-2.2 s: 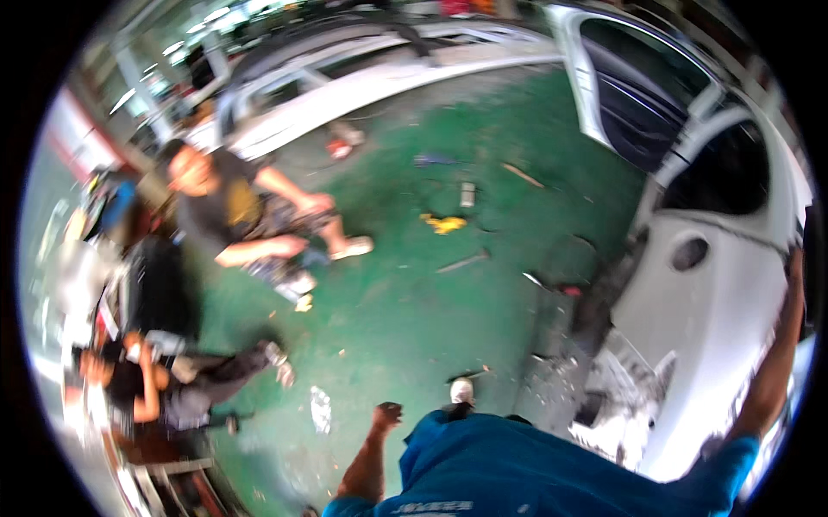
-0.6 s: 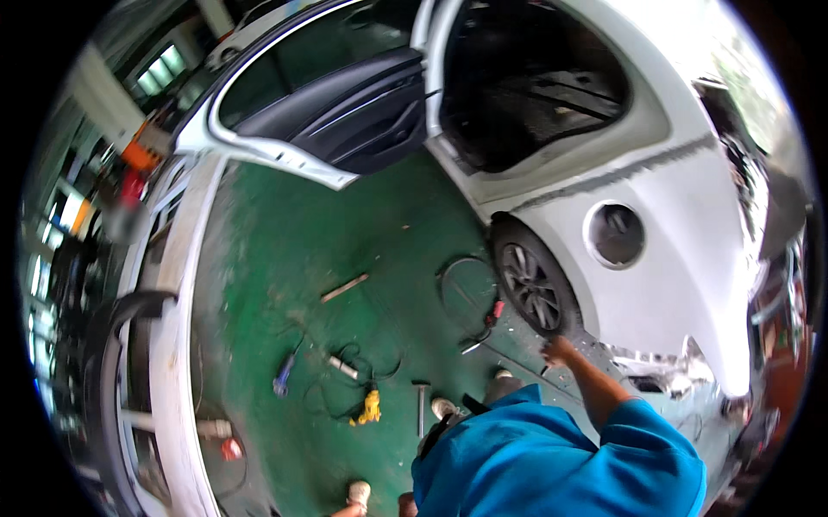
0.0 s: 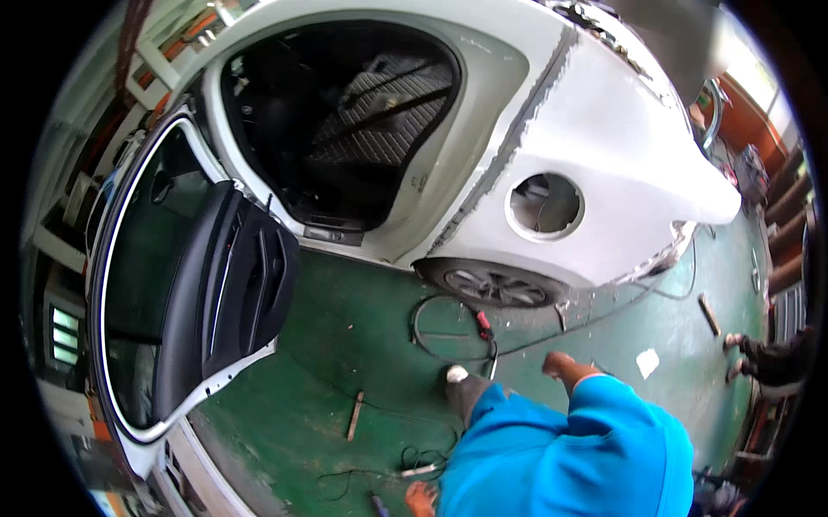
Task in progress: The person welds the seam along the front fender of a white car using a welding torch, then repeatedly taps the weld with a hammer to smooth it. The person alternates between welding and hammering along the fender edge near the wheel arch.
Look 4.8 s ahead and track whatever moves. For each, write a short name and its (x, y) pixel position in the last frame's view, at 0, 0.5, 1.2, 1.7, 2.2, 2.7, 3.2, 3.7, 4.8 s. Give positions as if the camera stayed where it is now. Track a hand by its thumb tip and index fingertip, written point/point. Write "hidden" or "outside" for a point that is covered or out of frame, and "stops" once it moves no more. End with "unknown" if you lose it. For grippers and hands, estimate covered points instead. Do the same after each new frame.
left hand: (420, 487)/(418, 483) (349, 422)/(351, 424) (364, 223)/(371, 208) (477, 173)/(501, 166) (482, 191)/(504, 185) (485, 180)/(503, 162) (504, 186)/(507, 141) (498, 181)/(507, 139) (497, 188)/(500, 137)
right hand: (541, 374)/(546, 379) (472, 343)/(476, 343) (409, 415)/(411, 417) (426, 418)/(429, 417) (380, 391)/(384, 395) (353, 397)/(356, 402) (386, 398)/(391, 403) (400, 403)/(403, 405) (391, 398)/(396, 402)

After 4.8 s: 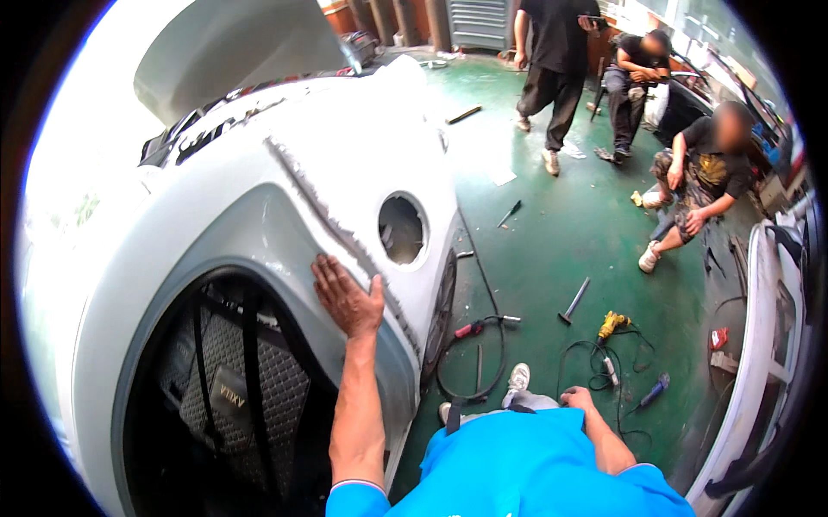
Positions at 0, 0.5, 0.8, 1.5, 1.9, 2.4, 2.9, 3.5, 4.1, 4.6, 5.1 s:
left hand: (377, 277)/(330, 256) (361, 262)/(318, 248) (356, 262)/(313, 251) (362, 264)/(316, 247) (360, 266)/(315, 249) (369, 259)/(322, 243) (436, 378)/(433, 353) (424, 345)/(421, 329) (446, 418)/(438, 412) (439, 335)/(421, 304) (346, 202)/(330, 179)
right hand: (562, 398)/(563, 394) (551, 406)/(554, 405) (549, 402)/(551, 399) (571, 397)/(571, 395) (572, 383)/(570, 384) (571, 405)/(571, 402) (570, 438)/(571, 435) (569, 422)/(569, 419) (552, 430)/(556, 429) (561, 422)/(563, 418) (578, 434)/(573, 435)

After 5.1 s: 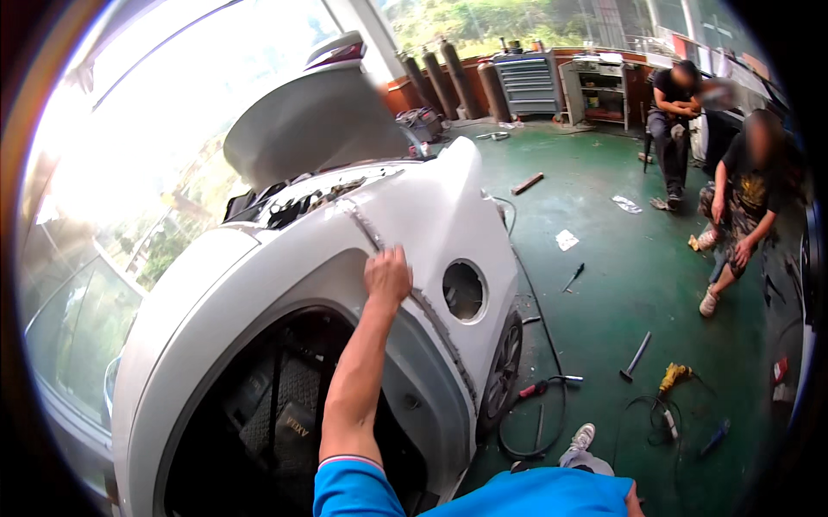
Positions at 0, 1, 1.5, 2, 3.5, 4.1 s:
left hand: (413, 262)/(400, 244) (334, 206)/(313, 198) (349, 203)/(324, 198) (329, 214)/(311, 204) (356, 196)/(347, 199) (357, 195)/(347, 197)
right hand: (625, 483)/(621, 484) (632, 454)/(633, 455) (635, 439)/(635, 441) (641, 430)/(642, 431) (654, 264)/(657, 268) (625, 247)/(628, 253)

